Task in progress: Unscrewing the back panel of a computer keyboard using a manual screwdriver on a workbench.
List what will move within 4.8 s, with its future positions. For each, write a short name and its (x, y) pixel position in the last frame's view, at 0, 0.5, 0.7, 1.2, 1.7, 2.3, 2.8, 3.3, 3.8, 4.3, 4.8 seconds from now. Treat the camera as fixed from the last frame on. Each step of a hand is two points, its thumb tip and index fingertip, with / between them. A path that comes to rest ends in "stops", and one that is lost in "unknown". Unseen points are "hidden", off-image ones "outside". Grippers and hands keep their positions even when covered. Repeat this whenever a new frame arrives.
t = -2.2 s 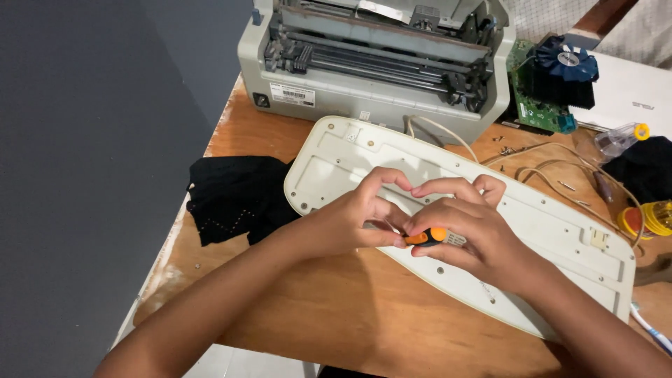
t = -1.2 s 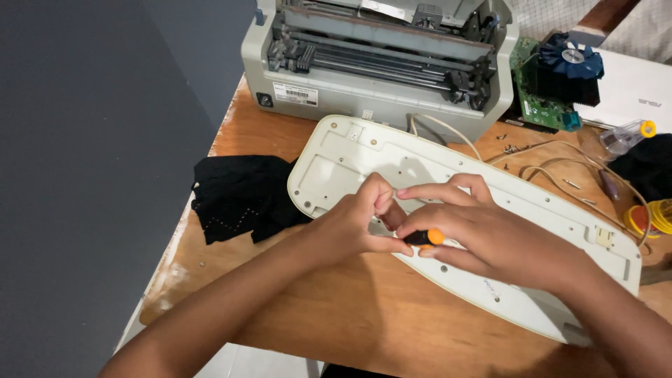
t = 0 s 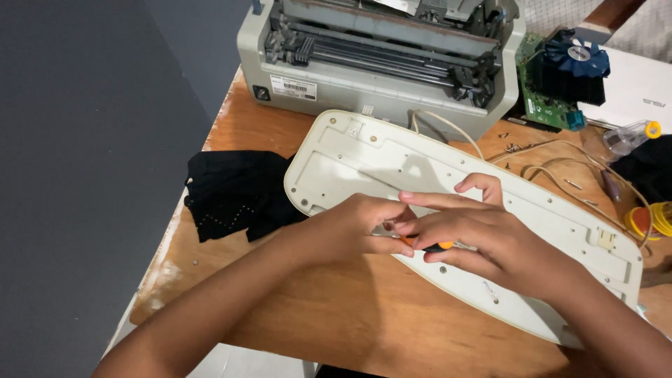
orange and black screwdriver: (429, 245) (424, 234) (418, 233) (427, 219) (434, 220) (414, 223) (421, 227) (414, 225) (414, 226) (418, 234) (415, 244)
left hand: (410, 254)/(390, 240) (420, 250)/(403, 231) (397, 242)/(404, 221) (367, 249)/(394, 213) (371, 243)/(392, 217) (365, 243)/(394, 220) (366, 241)/(393, 216) (360, 237)/(391, 213) (398, 237)/(418, 221) (406, 253)/(400, 234) (409, 256)/(404, 238)
right hand: (430, 260)/(418, 250) (416, 250)/(408, 221) (413, 250)/(423, 215) (406, 246)/(447, 205) (422, 243)/(428, 217) (422, 241)/(406, 204) (413, 244)/(435, 214) (418, 241)/(411, 212) (431, 238)/(409, 231) (433, 275)/(419, 224) (410, 264)/(417, 249)

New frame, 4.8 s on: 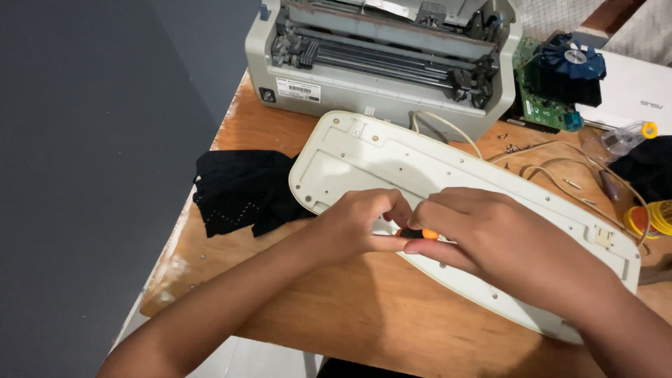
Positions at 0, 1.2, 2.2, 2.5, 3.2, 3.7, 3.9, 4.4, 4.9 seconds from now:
orange and black screwdriver: (416, 233) (420, 236) (421, 225) (421, 226) (416, 229) (419, 226) (418, 224) (432, 223) (583, 279)
left hand: (411, 246)/(405, 230) (413, 253)/(409, 232) (411, 247)/(413, 221) (417, 249)/(408, 229) (406, 239)/(428, 214) (417, 247)/(407, 226) (418, 248)/(405, 225) (401, 233)/(414, 209) (389, 233)/(376, 231)
right hand: (411, 249)/(417, 236) (430, 259)/(426, 220) (436, 244)/(418, 211) (429, 243)/(437, 224) (438, 238)/(411, 229) (426, 247)/(445, 221) (431, 240)/(429, 225) (432, 243)/(413, 213) (583, 300)/(595, 258)

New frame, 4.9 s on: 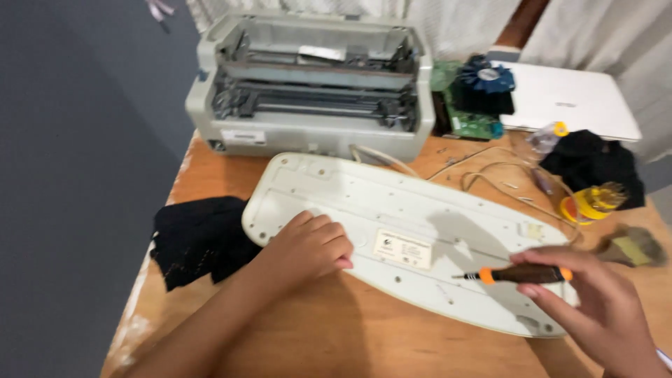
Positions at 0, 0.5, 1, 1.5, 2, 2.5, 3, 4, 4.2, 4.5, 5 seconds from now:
orange and black screwdriver: (520, 274) (550, 297) (537, 300) (576, 261) (280, 206) (252, 194) (255, 195) (248, 195) stops
left hand: (346, 257)/(333, 257) (466, 170)/(467, 179) (454, 149)/(468, 157) (258, 198)/(257, 196) (263, 186)/(255, 199) (258, 187)/(256, 199) (256, 188)/(256, 199) (258, 187)/(255, 201) (255, 187)/(255, 204) (246, 189)/(246, 205) (246, 190)/(249, 208)
right hand: (524, 293)/(526, 253) (554, 309)/(570, 287) (542, 314)/(558, 287) (580, 277)/(594, 246) (278, 222)/(284, 191) (248, 206)/(252, 177) (253, 206)/(256, 177) (237, 206)/(254, 179) (235, 208)/(245, 177) (242, 208)/(240, 177) (222, 216)/(221, 183)

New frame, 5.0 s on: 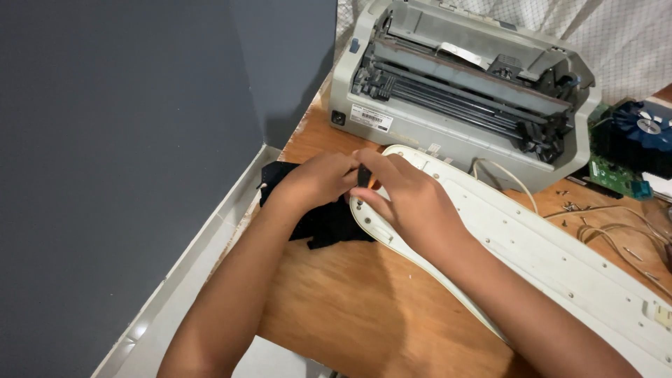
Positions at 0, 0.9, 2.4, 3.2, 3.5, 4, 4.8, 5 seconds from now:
white Logitech keyboard: (527, 270) (527, 270) (529, 276) (654, 207) (641, 236) (662, 283) (620, 278) (619, 278)
orange and black screwdriver: (366, 178) (354, 198) (607, 234) outside hidden hidden hidden hidden
left hand: (362, 171)/(354, 188) (349, 189)/(362, 182) (463, 262)/(461, 240) (503, 277)/(496, 223) (595, 350)/(604, 294) (452, 365)/(451, 317) (477, 265)/(480, 239) (477, 266)/(483, 244)
right hand: (353, 192)/(359, 159) (359, 205)/(327, 184) (581, 230)/(586, 236) outside outside outside outside outside

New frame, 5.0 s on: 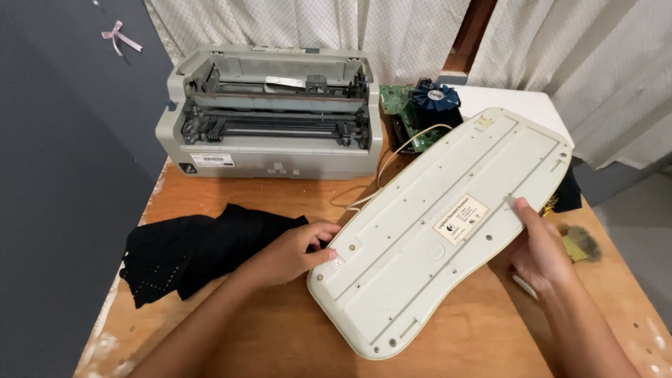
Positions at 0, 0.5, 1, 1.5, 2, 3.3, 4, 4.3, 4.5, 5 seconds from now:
white Logitech keyboard: (443, 220) (445, 215) (433, 216) (428, 216) (429, 216) (430, 216) (430, 216) (430, 216) (429, 216) (418, 218)
orange and black screwdriver: hidden (519, 241) (501, 300) (401, 314) (399, 319) (384, 335) (381, 335) (378, 336) stops
left hand: (334, 253)/(343, 232) (330, 244)/(335, 222) (329, 245)/(338, 227) (329, 249)/(337, 230) (330, 248)/(338, 229) (330, 248)/(339, 231) (329, 247)/(338, 230) (330, 247)/(338, 231) (330, 247)/(338, 230) (355, 342)/(375, 314)
right hand: (518, 200)/(501, 201) (529, 211)/(513, 203) (490, 311)/(490, 286) (395, 332)/(397, 294) (392, 338)/(393, 301) (388, 351)/(382, 333) (380, 349)/(381, 338) (377, 352)/(379, 337) (381, 352)/(372, 338) (386, 375)/(376, 346)

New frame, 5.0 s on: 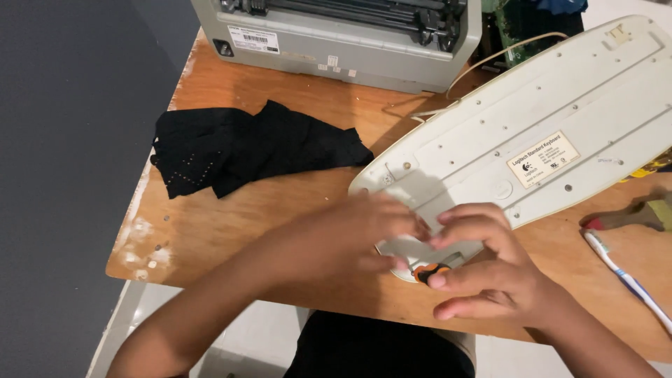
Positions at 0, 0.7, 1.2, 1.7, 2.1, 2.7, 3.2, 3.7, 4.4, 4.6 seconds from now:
orange and black screwdriver: (432, 274) (434, 271) (443, 275) (452, 275) (456, 273) (459, 279) (451, 279) (448, 281) (454, 287) (454, 289)
left hand: (408, 273)/(434, 248) (423, 284)/(412, 266) (430, 290)/(419, 269) (436, 288)/(435, 278) (436, 286)/(429, 275) (431, 288)/(432, 271) (419, 276)/(431, 266) (429, 288)/(417, 274) (429, 293)/(430, 278) (431, 295)/(425, 276)
right hand: (439, 312)/(436, 283) (436, 289)/(443, 276) (438, 292)/(455, 278) (449, 292)/(472, 285) (448, 292)/(486, 254) (464, 294)/(472, 265) (470, 297)/(452, 270) (458, 299)/(466, 284) (452, 307)/(471, 284) (454, 309)/(470, 287)

